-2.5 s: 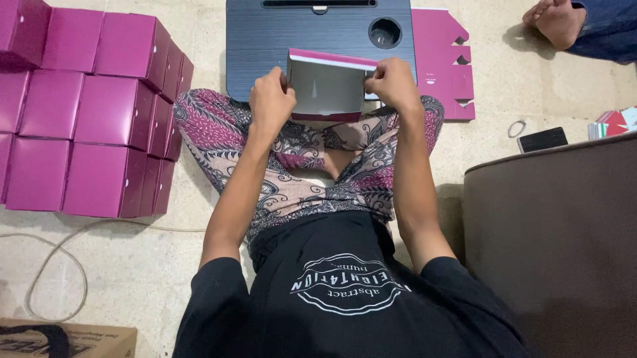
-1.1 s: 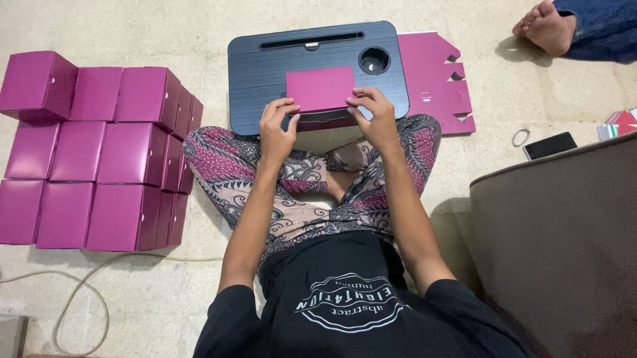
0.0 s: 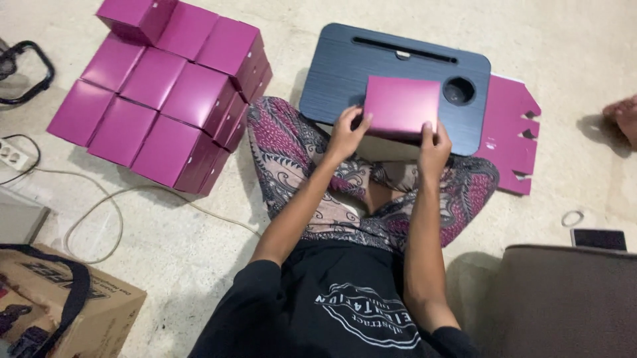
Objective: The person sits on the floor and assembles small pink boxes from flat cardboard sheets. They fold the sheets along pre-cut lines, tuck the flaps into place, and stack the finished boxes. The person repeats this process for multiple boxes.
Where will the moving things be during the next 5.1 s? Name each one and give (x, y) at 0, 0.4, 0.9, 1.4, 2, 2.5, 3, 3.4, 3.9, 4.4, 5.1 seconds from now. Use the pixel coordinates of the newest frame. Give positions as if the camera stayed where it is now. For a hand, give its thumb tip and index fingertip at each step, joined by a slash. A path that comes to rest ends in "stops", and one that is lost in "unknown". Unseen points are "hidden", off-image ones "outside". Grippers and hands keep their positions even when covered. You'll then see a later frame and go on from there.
pink cardboard box: (401, 107) (326, 87) outside outside outside outside outside outside outside stops
left hand: (373, 116)/(367, 113) (302, 123)/(287, 111) (169, 28)/(163, 46) (163, 33)/(159, 50) outside/(107, 14) outside/(111, 6) outside/(105, 8) outside (282, 42)/(271, 32) (414, 191)/(419, 185) (494, 164)/(480, 140)
right hand: (426, 121)/(433, 112) (387, 150)/(381, 127) (360, 164)/(354, 156) (359, 166)/(355, 157) (363, 163)/(358, 158) (365, 160)/(362, 156) (368, 160)/(364, 157) (369, 161)/(363, 162) (372, 161)/(369, 163) (486, 147)/(476, 143) (538, 153)/(550, 156)

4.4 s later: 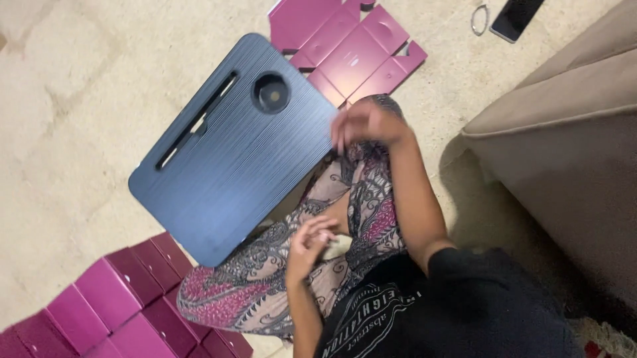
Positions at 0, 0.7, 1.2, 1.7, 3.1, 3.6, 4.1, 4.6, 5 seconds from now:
pink die-cut cardboard sheet: (343, 45) (355, 42) (341, 45) (340, 43) (339, 35) (374, 44) (200, 224) (203, 225) (195, 226)
left hand: (327, 234)/(327, 214) (371, 104)/(337, 91) (332, 95)/(294, 104) (339, 98)/(298, 97) (330, 95)/(330, 97) (443, 152)/(452, 143) (367, 266)/(308, 194) (280, 223)/(258, 186) (221, 205)/(222, 168)
right hand: (341, 142)/(331, 137) (401, 34)/(414, 20) (391, 34)/(402, 27) (392, 34)/(399, 27) (406, 27)/(413, 19) (490, 38)/outside (331, 162)/(310, 94) (292, 148)/(275, 117) (207, 225)/(189, 198)

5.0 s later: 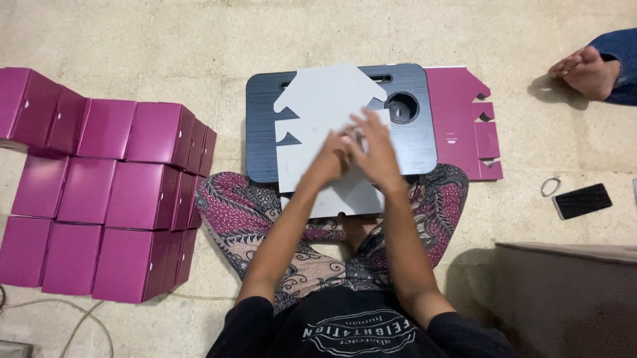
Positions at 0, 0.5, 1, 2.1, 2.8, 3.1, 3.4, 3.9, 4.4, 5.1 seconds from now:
pink die-cut cardboard sheet: (330, 139) (336, 129) (332, 138) (332, 148) (335, 147) (330, 142) (332, 139) (329, 141) (331, 150) (337, 161)
left hand: (362, 134)/(365, 120) (321, 57)/(306, 37) (328, 104)/(323, 91) (336, 160)/(333, 121) (334, 156)/(338, 107) (308, 113)/(327, 99) (304, 101)/(323, 95) (311, 168)/(324, 160) (311, 181)/(327, 171) (308, 133)/(324, 128)
right hand: (344, 140)/(349, 116) (305, 164)/(313, 134) (301, 151)/(312, 125) (319, 126)/(328, 103) (332, 162)/(335, 160) (324, 169)/(326, 151) (311, 158)/(325, 135) (320, 203)/(330, 189) (311, 145)/(316, 120) (345, 188)/(342, 190)

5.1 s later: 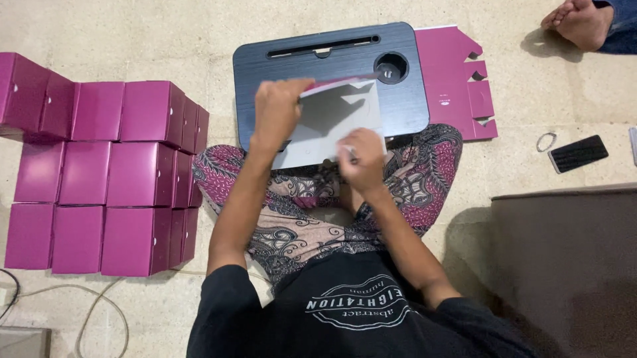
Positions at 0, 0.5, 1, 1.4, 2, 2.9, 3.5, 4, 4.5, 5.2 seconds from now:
pink die-cut cardboard sheet: (328, 119) (318, 104) (322, 90) (314, 70) (313, 67) (315, 71) (310, 98) (299, 131) (298, 110) (298, 113)
left hand: (297, 93)/(313, 86) (297, 103)/(314, 95) (283, 74)/(279, 47) (320, 117)/(322, 110) (312, 113)/(311, 99) (319, 133)/(323, 116) (307, 172)/(319, 170) (364, 198)/(358, 169) (349, 75)/(348, 71) (320, 89)/(317, 51)
right hand: (338, 146)/(335, 148) (330, 131)/(322, 130) (330, 124)/(322, 119) (332, 118)/(325, 113) (322, 102)/(319, 99) (316, 148)/(322, 117) (373, 152)/(381, 137) (372, 103)/(374, 89) (364, 68)/(364, 56) (339, 94)/(351, 61)

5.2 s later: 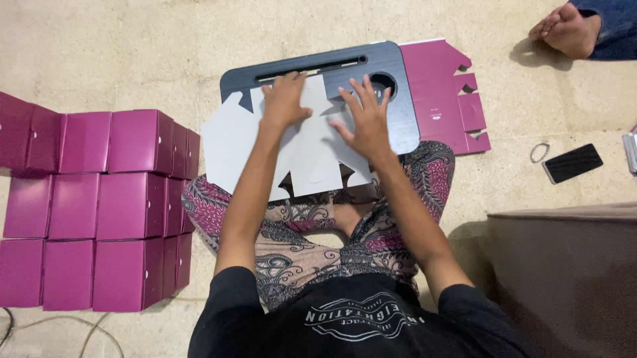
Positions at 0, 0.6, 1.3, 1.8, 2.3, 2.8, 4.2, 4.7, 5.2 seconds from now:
pink die-cut cardboard sheet: (289, 139) (291, 132) (286, 140) (287, 136) (293, 133) (294, 132) (300, 124) (300, 124) (307, 122)
left hand: (310, 113)/(305, 75) (303, 101)/(297, 68) (299, 126)/(304, 111) (270, 113)/(259, 83) (269, 85)/(257, 69) (267, 95)/(260, 88) (231, 122)/(225, 114) (222, 127)/(229, 125) (230, 133)/(235, 123)
right hand: (329, 121)/(339, 88) (307, 125)/(312, 131) (296, 132)/(307, 104) (303, 118)/(312, 99) (273, 130)/(276, 134) (277, 121)/(278, 126) (249, 133)/(250, 131) (242, 133)/(242, 105) (242, 136)/(249, 120)

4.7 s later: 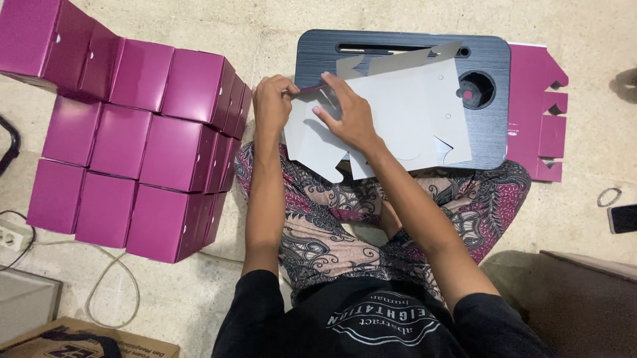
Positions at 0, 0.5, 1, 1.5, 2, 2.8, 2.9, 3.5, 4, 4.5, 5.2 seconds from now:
pink die-cut cardboard sheet: (376, 111) (382, 110) (388, 102) (382, 104) (385, 105) (388, 120) (389, 119) (388, 116) (357, 110) (360, 104) (355, 107)
left hand: (287, 94)/(297, 94) (296, 104)/(303, 94) (319, 153)/(322, 145) (315, 143)/(315, 143) (314, 135)/(321, 130) (347, 156)/(356, 154) (354, 150)/(357, 149) (366, 132)/(364, 130) (333, 154)/(353, 149) (359, 152)/(361, 150) (365, 135)/(366, 134)
right hand: (315, 108)/(321, 77) (310, 110)/(319, 93) (340, 92)/(339, 94) (336, 148)/(342, 142) (337, 133)/(339, 108) (367, 173)/(366, 156) (369, 162)/(374, 154) (370, 144)/(377, 129) (396, 192)/(391, 150) (402, 167)/(395, 149) (393, 140)/(415, 116)

